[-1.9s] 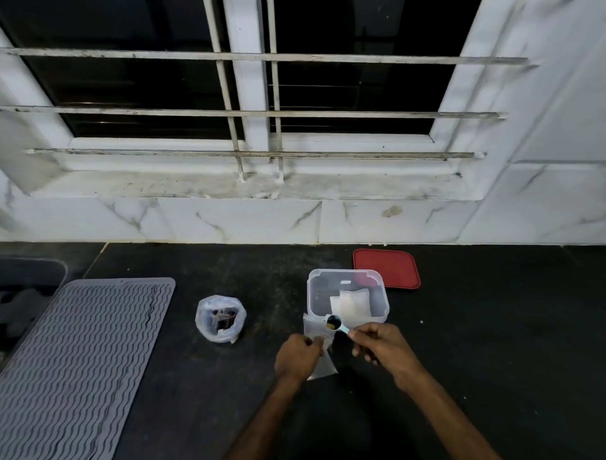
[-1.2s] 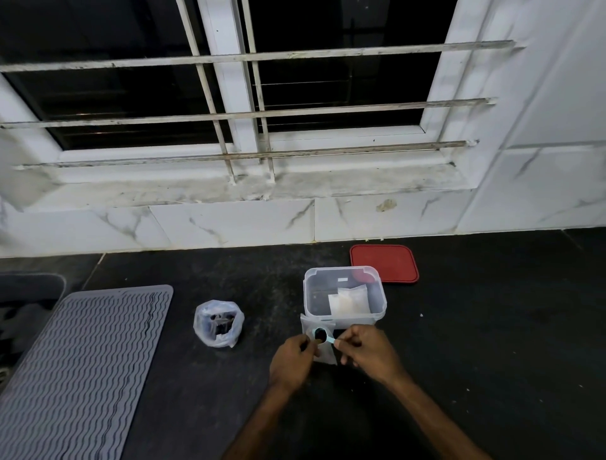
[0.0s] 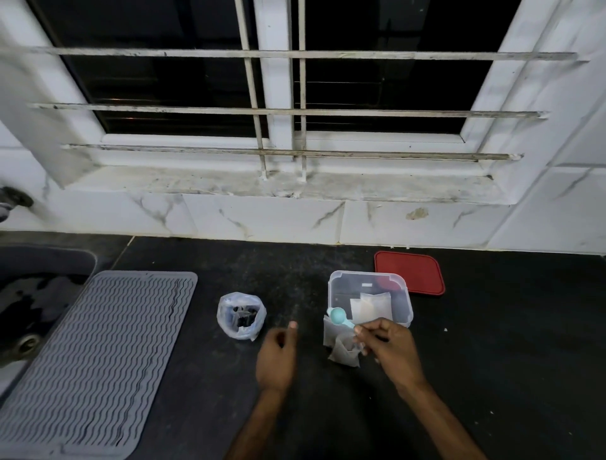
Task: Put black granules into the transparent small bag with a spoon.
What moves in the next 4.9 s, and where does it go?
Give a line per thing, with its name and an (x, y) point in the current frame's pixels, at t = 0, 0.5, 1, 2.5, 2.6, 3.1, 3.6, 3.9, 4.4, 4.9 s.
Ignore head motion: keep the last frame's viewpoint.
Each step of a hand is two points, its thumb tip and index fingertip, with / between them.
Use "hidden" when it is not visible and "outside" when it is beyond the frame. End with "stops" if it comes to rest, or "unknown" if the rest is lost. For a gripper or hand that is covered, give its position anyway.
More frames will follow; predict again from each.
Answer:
light blue measuring spoon: (345, 321) (242, 311) (248, 309) (250, 315) (252, 315) (252, 315) (277, 310) (360, 327) (359, 345) (354, 341)
left hand: (292, 324)/(295, 338) (230, 308)/(219, 304) (230, 302)/(230, 307) (240, 318)/(239, 318) (240, 312)/(242, 318) (235, 311)/(233, 315) (224, 305)/(209, 298) (334, 349)/(337, 331) (343, 352)/(348, 347) (340, 355)/(345, 347)
right hand: (356, 329)/(357, 334) (247, 309)/(251, 313) (253, 309)/(253, 318) (254, 318)/(254, 331) (256, 318)/(255, 331) (258, 317)/(259, 323) (289, 317)/(289, 320) (373, 338)/(373, 342) (369, 353)/(372, 357) (364, 353)/(367, 352)

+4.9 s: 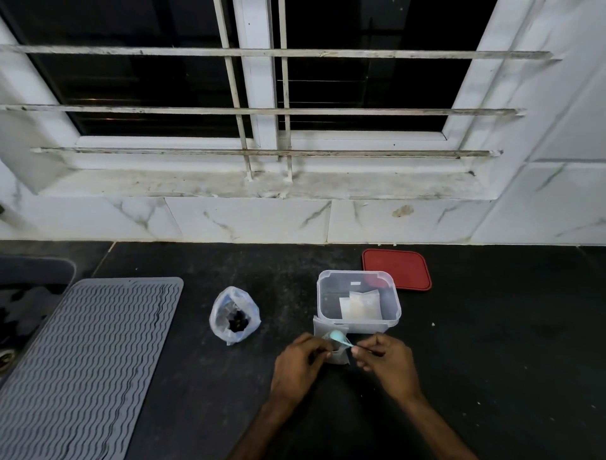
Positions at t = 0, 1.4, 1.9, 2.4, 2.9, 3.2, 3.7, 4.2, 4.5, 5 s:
light blue measuring spoon: (344, 340) (247, 319) (251, 321) (253, 322) (250, 327) (262, 320) (355, 343) (349, 348) (347, 345) (359, 335)
bluish plastic bag of black granules: (235, 315) (247, 310) (239, 315) (245, 314) (244, 316) (236, 319) stops
left hand: (330, 355)/(335, 347) (242, 324)/(242, 328) (235, 326)/(232, 334) (238, 327)/(241, 328) (232, 333)/(232, 333) (224, 330)/(204, 327) (329, 354)/(337, 339) (332, 357)/(336, 350) (330, 355)/(333, 350) (333, 355)/(326, 331)
right hand: (354, 353)/(357, 351) (256, 321)/(258, 334) (261, 326)/(263, 331) (264, 324)/(263, 330) (260, 329)/(262, 334) (275, 325)/(276, 331) (366, 350)/(367, 356) (355, 357)/(361, 355) (352, 355)/(358, 351) (369, 341)/(370, 343)

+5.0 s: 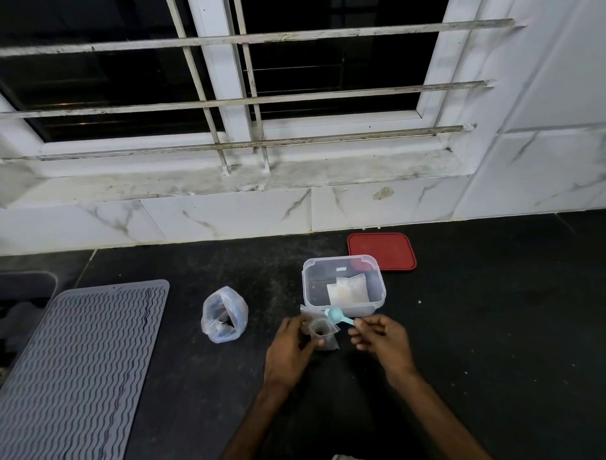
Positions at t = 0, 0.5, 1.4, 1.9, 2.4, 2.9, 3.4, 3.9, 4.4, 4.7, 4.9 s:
light blue measuring spoon: (344, 319) (357, 337) hidden hidden hidden (375, 341) stops
small transparent zip bag: (324, 335) (324, 343) (324, 348) (321, 347) (315, 339) (314, 344) (317, 344) (314, 332) (313, 336) (313, 333) (305, 342)
left hand: (321, 341)/(313, 318) (315, 339)/(315, 337) (314, 337)/(310, 342) (314, 336)/(315, 341) (311, 331)/(312, 332) (312, 337)/(312, 334) (305, 329)/(308, 329) (304, 328)/(303, 322) (315, 348)/(310, 339) (309, 346)/(303, 329) (305, 347)/(297, 326)
right hand: (355, 324)/(357, 326) (367, 336)/(370, 341) (336, 334)/(339, 336) (324, 333)/(325, 335) (320, 329)/(320, 327) (314, 335)/(319, 339) (325, 325)/(324, 322) (321, 336)/(317, 332) (325, 329)/(327, 327) (329, 331)/(329, 324) (341, 303)/(341, 302)

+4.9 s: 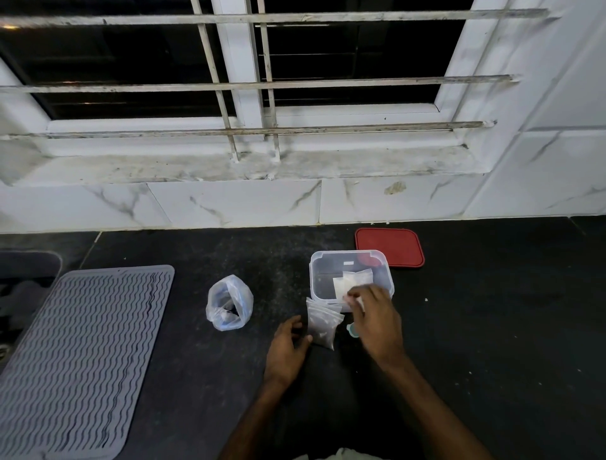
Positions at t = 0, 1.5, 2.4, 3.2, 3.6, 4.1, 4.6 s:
small transparent zip bag: (358, 283) (303, 291) (313, 316) (309, 316) (315, 317) (322, 339) (324, 336)
left hand: (310, 339)/(302, 318) (293, 301)/(303, 306) (306, 316)/(308, 305) (298, 312)/(304, 307) (313, 316)/(307, 320) (312, 332)/(304, 324) (318, 318)/(309, 316)
right hand: (350, 297)/(349, 296) (306, 313)/(307, 285) (316, 303)/(317, 302) (316, 308)/(315, 309) (317, 314)/(321, 308) (332, 332)/(337, 322) (327, 317)/(339, 318)

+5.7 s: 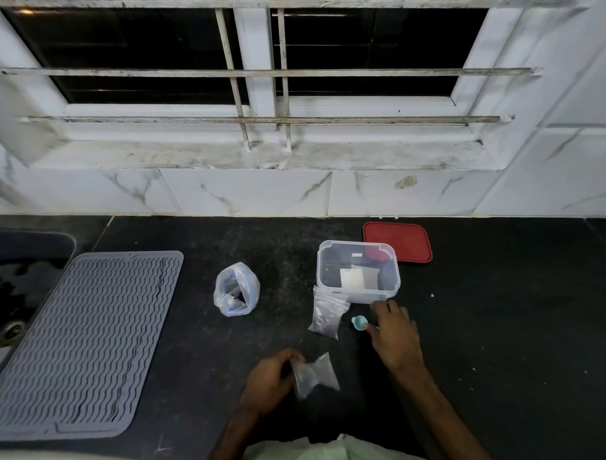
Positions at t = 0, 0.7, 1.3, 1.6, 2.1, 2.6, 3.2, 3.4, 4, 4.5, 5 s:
light blue measuring spoon: (365, 324) (365, 324) (365, 324) (365, 324) (365, 324) (383, 308) (261, 297) (262, 308) (269, 308) stops
bluish plastic bag of black granules: (237, 289) (237, 289) (237, 289) (237, 289) (237, 289) (241, 289) (258, 302) (255, 310) (262, 311) (261, 307) (264, 306)
small transparent zip bag: (314, 375) (318, 339) (335, 328) (341, 329) (329, 333) stops
left hand: (298, 373)/(306, 360) (308, 332)/(296, 309) (334, 325)/(318, 322) (334, 322)/(318, 320) (297, 311)/(283, 309) (237, 294)/(223, 308) (241, 310)/(237, 302) (239, 309)/(235, 304) (249, 314)/(255, 312) (245, 307)/(251, 309) (249, 306)/(255, 308)
right hand: (366, 322)/(370, 306) (313, 329)/(322, 298) (321, 325)/(326, 315) (325, 313)/(324, 301) (380, 310)/(383, 310) (388, 325)/(394, 328) (269, 308)/(271, 295) (273, 315)/(275, 303) (276, 316)/(278, 317) (277, 312)/(277, 323) (278, 309)/(276, 321)

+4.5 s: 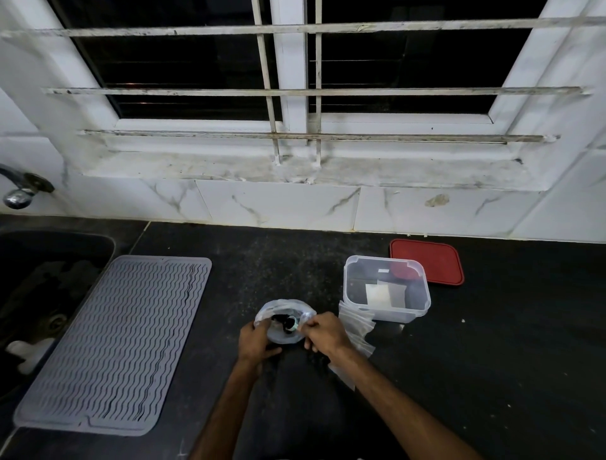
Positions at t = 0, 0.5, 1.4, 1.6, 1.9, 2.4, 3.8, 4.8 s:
light blue measuring spoon: (295, 325) (297, 322) (317, 307) (342, 310) (366, 315) (369, 328) (362, 332) (299, 290)
bluish plastic bag of black granules: (285, 321) (288, 320) (269, 307) (271, 300) stops
small transparent zip bag: (352, 360) (352, 360) (352, 360) (352, 360) (366, 368) (357, 387) (357, 348) (340, 350)
left hand: (269, 319)/(274, 321) (273, 318)/(279, 321) (271, 320)/(267, 335) (318, 344)/(308, 335) (355, 348)/(359, 325) (359, 369)/(349, 344) (345, 341)/(349, 338) (268, 304)/(231, 316)
right hand: (300, 327)/(300, 338) (302, 324)/(299, 336) (323, 310)/(321, 315) (348, 315)/(346, 319) (374, 321)/(370, 326) (376, 334)/(373, 337) (370, 348)/(369, 339) (307, 294)/(309, 297)

